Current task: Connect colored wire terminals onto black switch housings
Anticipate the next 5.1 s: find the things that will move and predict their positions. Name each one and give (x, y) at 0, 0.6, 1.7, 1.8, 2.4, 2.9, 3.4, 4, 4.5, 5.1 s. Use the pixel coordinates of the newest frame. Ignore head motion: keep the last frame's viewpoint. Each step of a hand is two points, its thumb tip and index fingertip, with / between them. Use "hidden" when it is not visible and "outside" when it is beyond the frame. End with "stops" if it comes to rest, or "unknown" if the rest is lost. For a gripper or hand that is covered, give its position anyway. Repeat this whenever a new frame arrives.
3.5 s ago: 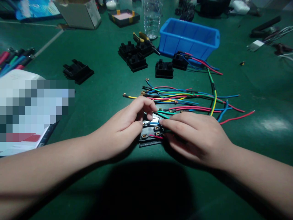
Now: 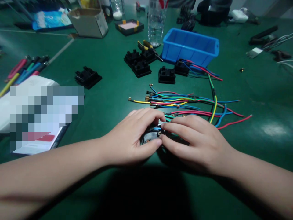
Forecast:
black switch housing with attached wires: (152, 134) (152, 132) (147, 126) (148, 126) (139, 116) (157, 95) (173, 83) (182, 83) (184, 77) (183, 75)
left hand: (159, 139)/(164, 125) (165, 139)/(163, 124) (154, 128)/(156, 121) (153, 127)/(155, 121) (148, 117)/(149, 112) (137, 107)/(138, 90) (138, 118)/(144, 126) (145, 120)/(149, 127) (146, 119)/(149, 126) (148, 118)/(150, 125)
right hand: (171, 143)/(162, 140) (169, 135)/(166, 124) (170, 129)/(175, 130) (171, 129)/(176, 131) (184, 119)/(189, 128) (207, 96)/(208, 103) (216, 85)/(216, 95) (229, 79)/(228, 92) (226, 79)/(223, 90) (218, 82)/(215, 84)

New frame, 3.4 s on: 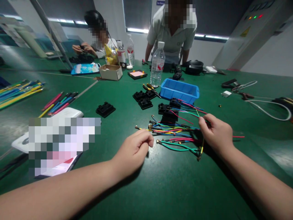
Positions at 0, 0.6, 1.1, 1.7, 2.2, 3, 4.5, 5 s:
black switch housing with attached wires: (170, 117) (176, 117) (177, 112) (176, 111) (175, 113) stops
black switch housing: (163, 109) (163, 109) (163, 109) (163, 109) (163, 109) (163, 109) (162, 174) (162, 175)
left hand: (145, 143)/(150, 150) (150, 146)/(153, 151) (151, 144)/(153, 151) (152, 144)/(153, 150) (153, 154)/(157, 159) (154, 155)/(157, 158) (165, 180)/(167, 163) (166, 182)/(168, 162)
right hand: (200, 119)/(203, 126) (209, 115)/(211, 124) (207, 115)/(208, 122) (203, 116)/(202, 117) (194, 123)/(192, 122) (165, 106)/(166, 103) (177, 140)/(175, 139) (175, 142)/(172, 133)

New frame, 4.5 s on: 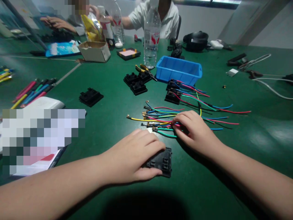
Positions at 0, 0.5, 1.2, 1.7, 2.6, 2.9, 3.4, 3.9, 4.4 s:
right hand: (175, 127)/(172, 126) (172, 130)/(169, 120) (171, 132)/(167, 119) (171, 135)/(168, 131) (179, 126)/(176, 127) (185, 124)/(179, 122) (179, 125)/(176, 119) (174, 128)/(169, 121) (174, 129)/(167, 120)

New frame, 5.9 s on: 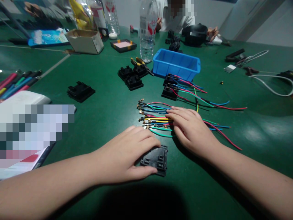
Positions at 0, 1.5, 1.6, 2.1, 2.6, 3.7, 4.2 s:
right hand: (174, 124)/(165, 118) (172, 125)/(166, 119) (171, 125)/(164, 120) (177, 120)/(171, 119) (183, 117)/(179, 115) (182, 116)/(180, 114) (184, 110)/(183, 109)

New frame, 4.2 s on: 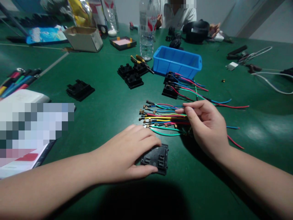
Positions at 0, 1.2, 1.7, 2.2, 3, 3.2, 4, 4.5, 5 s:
black switch housing: (154, 158) (151, 149) stops
blue wire with brass terminal: hidden hidden (165, 153) (161, 147) (163, 140) stops
left hand: (156, 169)/(160, 149) (148, 129)/(150, 125) (147, 138)/(154, 132) (145, 132)/(149, 135) (143, 133)/(146, 132) (143, 133)/(146, 133) (142, 134)/(144, 135) (148, 140)/(150, 142) (146, 137)/(149, 136)

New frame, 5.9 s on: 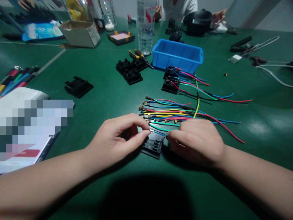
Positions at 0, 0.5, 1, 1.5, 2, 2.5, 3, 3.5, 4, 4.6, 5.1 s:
black switch housing: (152, 144) (152, 144) (152, 144) (151, 144) (153, 137) stops
blue wire with brass terminal: (162, 134) (161, 135) (161, 137) (163, 137) (161, 139) (161, 139) (159, 138) stops
left hand: (148, 132)/(148, 133) (150, 136)/(152, 137) (150, 139)/(151, 141) (141, 142)/(149, 133) (145, 141)/(150, 131) (146, 139)/(152, 129) (144, 136)/(151, 130) (138, 137)/(148, 141) (138, 137)/(149, 141) (138, 136)/(149, 142) (138, 136)/(150, 136)
right hand: (169, 138)/(167, 138) (170, 138)/(163, 134) (170, 139)/(162, 136) (170, 141)/(166, 140) (170, 140)/(165, 139) stops

